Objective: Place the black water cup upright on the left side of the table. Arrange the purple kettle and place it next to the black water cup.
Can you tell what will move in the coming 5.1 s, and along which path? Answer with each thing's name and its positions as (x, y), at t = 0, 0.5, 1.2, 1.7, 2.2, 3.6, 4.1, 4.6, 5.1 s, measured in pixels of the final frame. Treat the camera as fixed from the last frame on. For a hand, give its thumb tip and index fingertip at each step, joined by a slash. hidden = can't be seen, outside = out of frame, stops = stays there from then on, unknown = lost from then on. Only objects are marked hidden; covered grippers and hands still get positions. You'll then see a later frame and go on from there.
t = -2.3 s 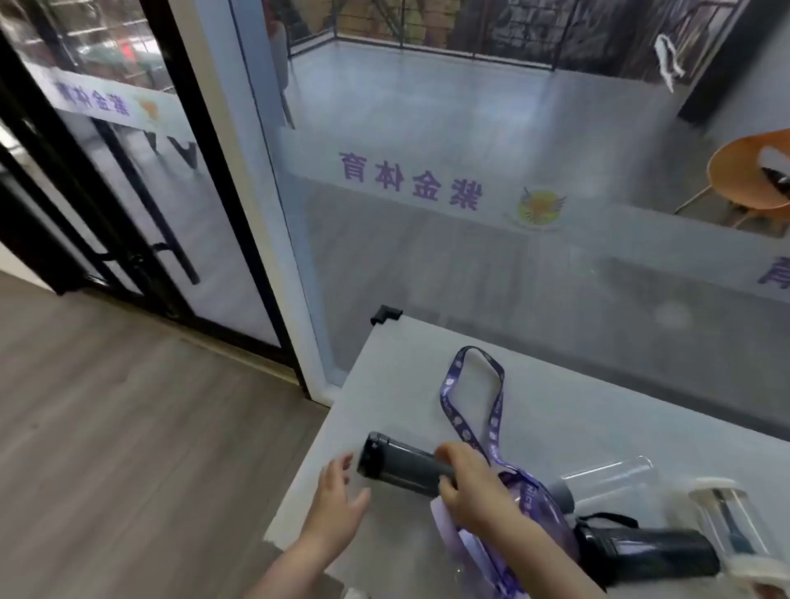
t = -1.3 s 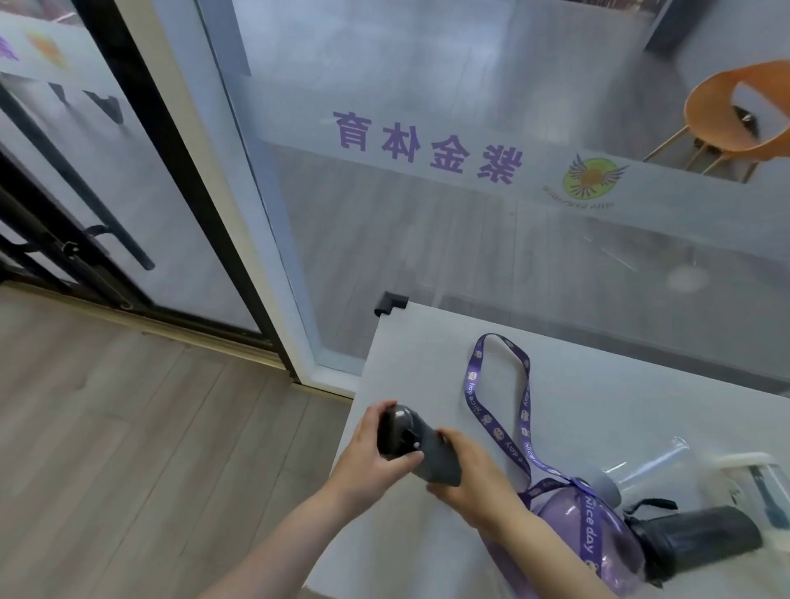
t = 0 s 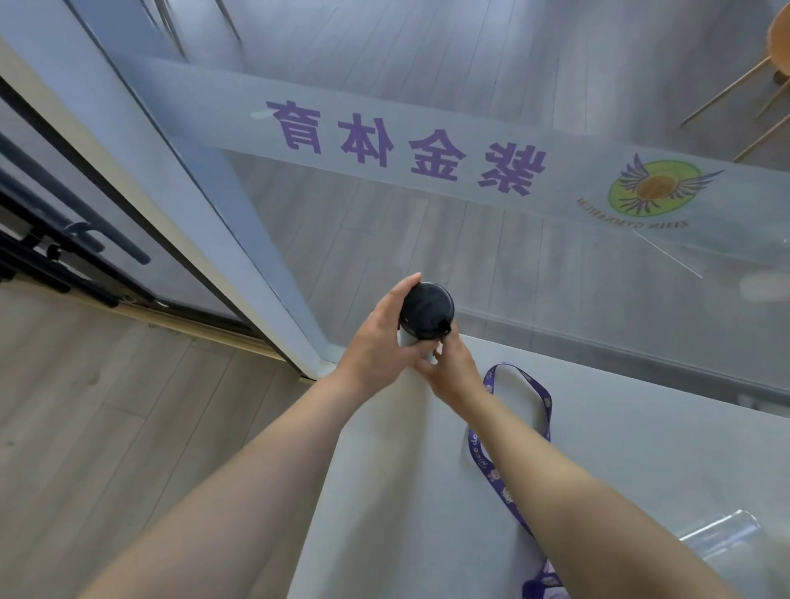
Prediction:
purple kettle with strap: outside outside outside outside outside outside (525, 517) (512, 384) (501, 367)
left hand: (429, 346)/(417, 280) (427, 357)/(388, 280) (432, 571)/(455, 561) outside outside outside (515, 574)/(501, 498) (506, 437)/(489, 362) (492, 425)/(472, 352)
right hand: (409, 354)/(426, 317) (424, 375)/(454, 333) outside outside outside outside (574, 584)/(576, 564) (558, 404)/(553, 402) (544, 376)/(538, 362)

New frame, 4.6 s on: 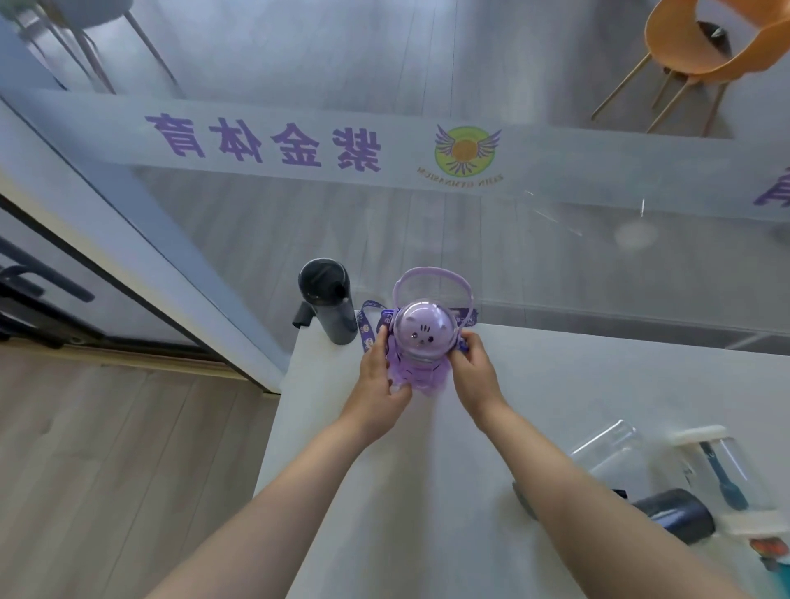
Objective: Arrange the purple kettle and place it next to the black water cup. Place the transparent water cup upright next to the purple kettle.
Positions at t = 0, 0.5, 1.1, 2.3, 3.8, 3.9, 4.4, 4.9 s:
purple kettle with strap: (422, 343) (413, 331) (415, 331) (408, 328) stops
transparent cup with gray lid: (592, 457) (592, 457) (592, 457) (577, 468) (551, 416) (550, 397) (514, 320) (510, 313)
dark gray cup with strap: (664, 519) (664, 519) (664, 519) (629, 538) (632, 545) stops
left hand: (409, 383)/(387, 321) (401, 377)/(375, 317) (403, 376)/(378, 313) (556, 533)/(525, 478) (587, 444)/(576, 388) (582, 417)/(572, 366) (530, 326)/(530, 294) (515, 317)/(510, 285)
right hand: (451, 349)/(447, 348) (441, 329)/(434, 318) (444, 329)/(436, 319) (676, 558)/(651, 511) (551, 453)/(557, 407) (542, 432)/(546, 390) (501, 352)/(508, 325) (496, 343)/(505, 309)

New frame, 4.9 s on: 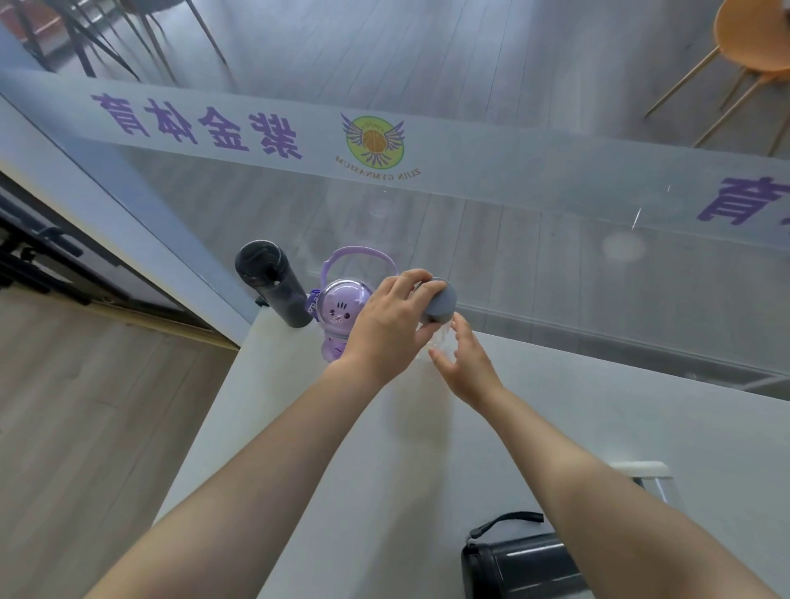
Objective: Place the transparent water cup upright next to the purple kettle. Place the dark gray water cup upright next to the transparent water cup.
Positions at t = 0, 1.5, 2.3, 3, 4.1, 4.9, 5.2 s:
dark gray cup with strap: (537, 571) (535, 566) (539, 580) (552, 561) (518, 332) (506, 336) (506, 336)
left hand: (436, 319)/(435, 286) outside/(471, 540) outside/(529, 558) outside/(560, 540) (532, 353)/(511, 301) (528, 361)/(507, 302) (567, 407)/(560, 365)
right hand: (431, 345)/(451, 311) outside/(579, 546) outside/(591, 570) (522, 585)/(542, 539) (496, 370)/(508, 335) (537, 397)/(562, 357) (663, 489)/(668, 447)

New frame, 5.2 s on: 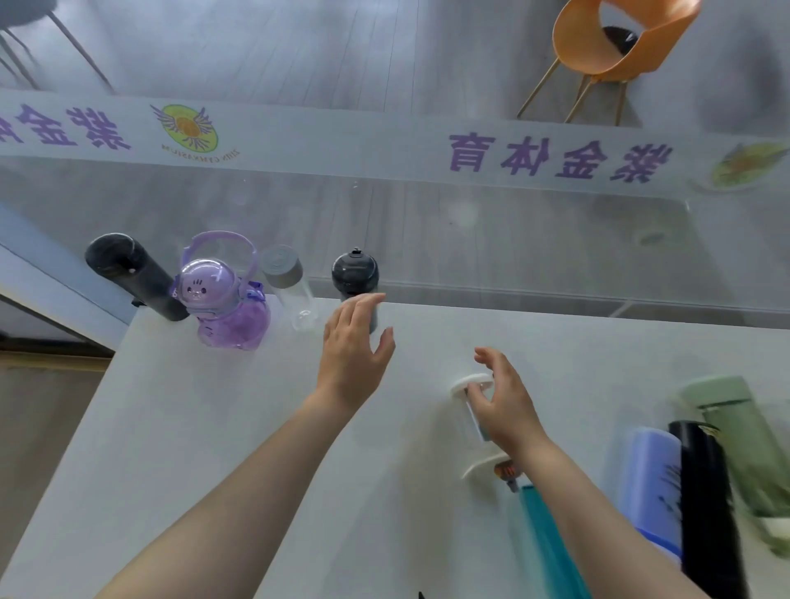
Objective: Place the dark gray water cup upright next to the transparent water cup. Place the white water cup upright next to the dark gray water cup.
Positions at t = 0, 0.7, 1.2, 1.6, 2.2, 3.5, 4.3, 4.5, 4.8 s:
white cup with handle: (480, 424) (483, 417) (486, 423) (495, 452) (495, 424) (436, 317) (430, 303) stops
left hand: (386, 329)/(378, 297) (492, 471)/(459, 427) (484, 466)/(465, 428) (485, 445)/(491, 455) (486, 435)/(491, 423) (435, 354)/(429, 318) (425, 345)/(402, 308) (426, 361)/(407, 327) (472, 418)/(463, 389)
right hand: (472, 383)/(476, 352) (511, 472)/(524, 432) (514, 454)/(520, 439) (527, 447)/(519, 443) (533, 426)/(519, 421) (430, 329)/(458, 290) (434, 319)/(475, 281) (466, 342)/(500, 304) (544, 423)/(562, 380)

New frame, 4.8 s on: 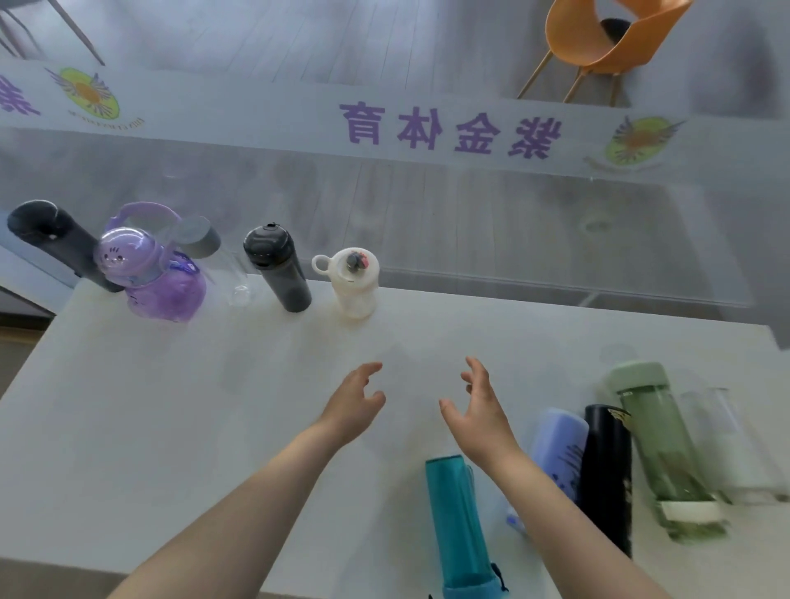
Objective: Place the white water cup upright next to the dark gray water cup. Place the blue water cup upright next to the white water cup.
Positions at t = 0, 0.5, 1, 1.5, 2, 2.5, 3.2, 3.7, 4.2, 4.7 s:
teal blue water cup: (460, 529) (440, 506) (436, 496) (445, 473) (462, 443) (450, 411) (443, 348) (437, 289) stops
left hand: (380, 392)/(379, 365) (453, 506)/(429, 458) (468, 511)/(435, 453) (457, 472)/(424, 447) (445, 495)/(454, 439) (477, 457)/(462, 415) (453, 370)/(441, 339) (442, 304)/(436, 279) (439, 304)/(434, 276) (439, 358)/(421, 334)
right hand: (441, 398)/(467, 357) (482, 530)/(484, 475) (458, 555)/(475, 481) (475, 575)/(485, 487) (486, 471)/(498, 452) (464, 457)/(483, 388) (447, 362)/(463, 311) (434, 291)/(452, 249) (432, 289)/(456, 243) (499, 355)/(517, 316)

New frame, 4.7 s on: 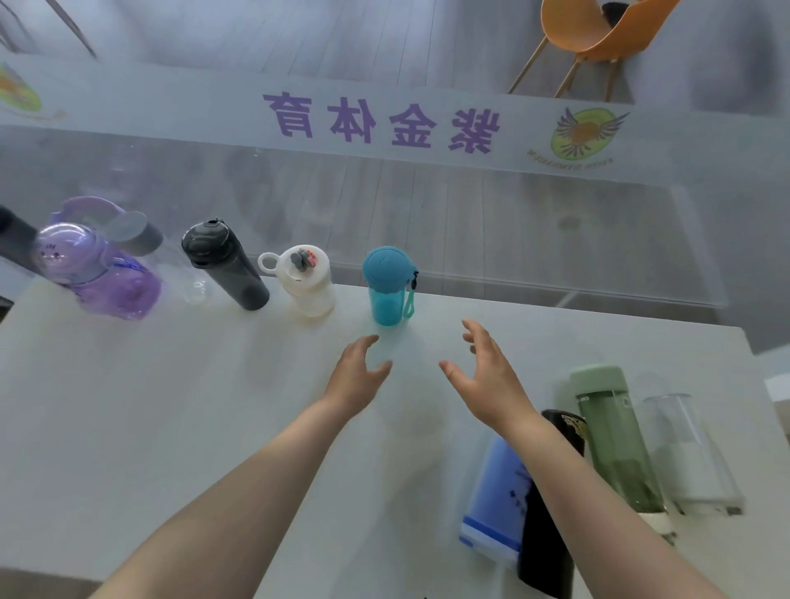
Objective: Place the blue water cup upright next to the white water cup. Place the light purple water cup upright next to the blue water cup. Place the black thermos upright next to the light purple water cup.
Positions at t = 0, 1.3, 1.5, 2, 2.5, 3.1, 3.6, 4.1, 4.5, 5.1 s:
light purple water cup: (499, 498) (514, 500) (516, 507) (524, 486) (530, 469) (492, 368) (474, 298) (468, 285) (468, 291) (467, 294)
left hand: (389, 360)/(374, 335) (523, 532)/(490, 486) (481, 507)/(493, 496) (504, 530)/(511, 475) (536, 509)/(509, 449) (498, 399)/(476, 355) (479, 325)/(463, 290) (476, 312)/(458, 277) (475, 328)/(453, 287) (511, 446)/(493, 416)
right hand: (442, 360)/(465, 319) (518, 574)/(512, 496) (530, 563)/(527, 486) (563, 493)/(529, 475) (534, 527)/(557, 431) (492, 394)/(516, 333) (472, 313)/(497, 263) (467, 299)/(490, 250) (470, 309)/(516, 257) (564, 449)/(580, 403)

